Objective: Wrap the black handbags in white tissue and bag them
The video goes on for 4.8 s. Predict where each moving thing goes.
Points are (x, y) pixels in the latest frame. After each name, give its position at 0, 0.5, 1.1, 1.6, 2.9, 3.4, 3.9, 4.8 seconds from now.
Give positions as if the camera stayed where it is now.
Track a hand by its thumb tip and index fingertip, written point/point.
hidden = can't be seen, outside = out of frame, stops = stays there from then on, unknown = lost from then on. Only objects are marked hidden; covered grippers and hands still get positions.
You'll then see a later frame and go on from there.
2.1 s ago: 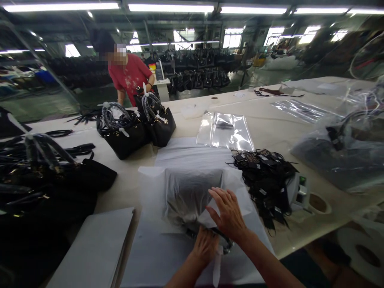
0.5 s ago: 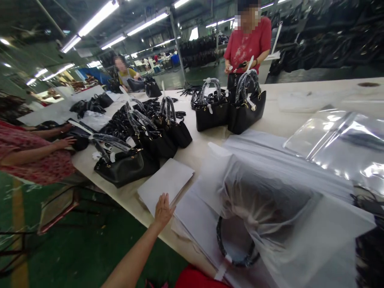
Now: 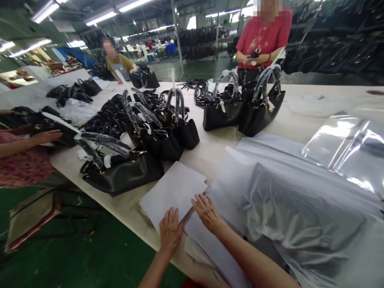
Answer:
white cardboard sheet: (173, 194) (168, 193) (191, 192) (301, 221) (294, 197) stops
clear plastic bag: (351, 152) (351, 152) (351, 152) (351, 152) outside outside (362, 146) (336, 146)
left hand: (178, 222)/(177, 210) (172, 223)/(171, 208) (170, 211)/(175, 197) (256, 223)/(277, 220) unknown
right hand: (200, 207)/(192, 201) (187, 204)/(189, 206) (193, 206)/(197, 212) (311, 258)/(292, 236) (342, 175)/(337, 174) (331, 162)/(326, 167) (300, 162)/(299, 166) (317, 169)/(327, 177)

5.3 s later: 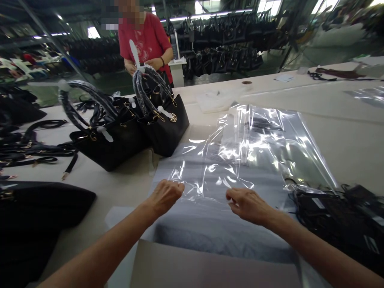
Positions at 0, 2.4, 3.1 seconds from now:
black handbag wrapped in white tissue: (219, 240) (211, 260) (222, 254)
white cardboard sheet: (213, 270) outside outside
clear plastic bag: (216, 164) (223, 183) (218, 182)
right hand: (232, 202)/(230, 203) (302, 273)/(292, 254) (296, 246)/(297, 252)

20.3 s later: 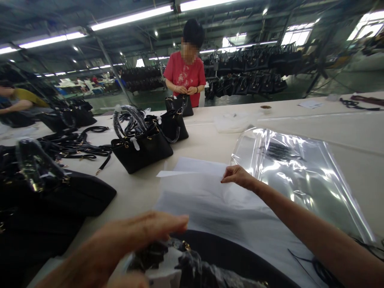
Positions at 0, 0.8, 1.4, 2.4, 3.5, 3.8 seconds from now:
white tissue sleeve: (213, 204) (216, 204) (218, 205) (216, 208) (218, 201) (216, 197)
left hand: (155, 242)/(182, 218) (202, 185)/(201, 185) (202, 182)/(206, 175) (200, 187)/(207, 178) (210, 191)/(211, 198) (207, 205)/(209, 215)
right hand: (221, 183)/(226, 180) (222, 193)/(227, 186) (222, 185)/(223, 186) (217, 188)/(217, 188) (216, 166)/(214, 167) (223, 158)/(220, 157)

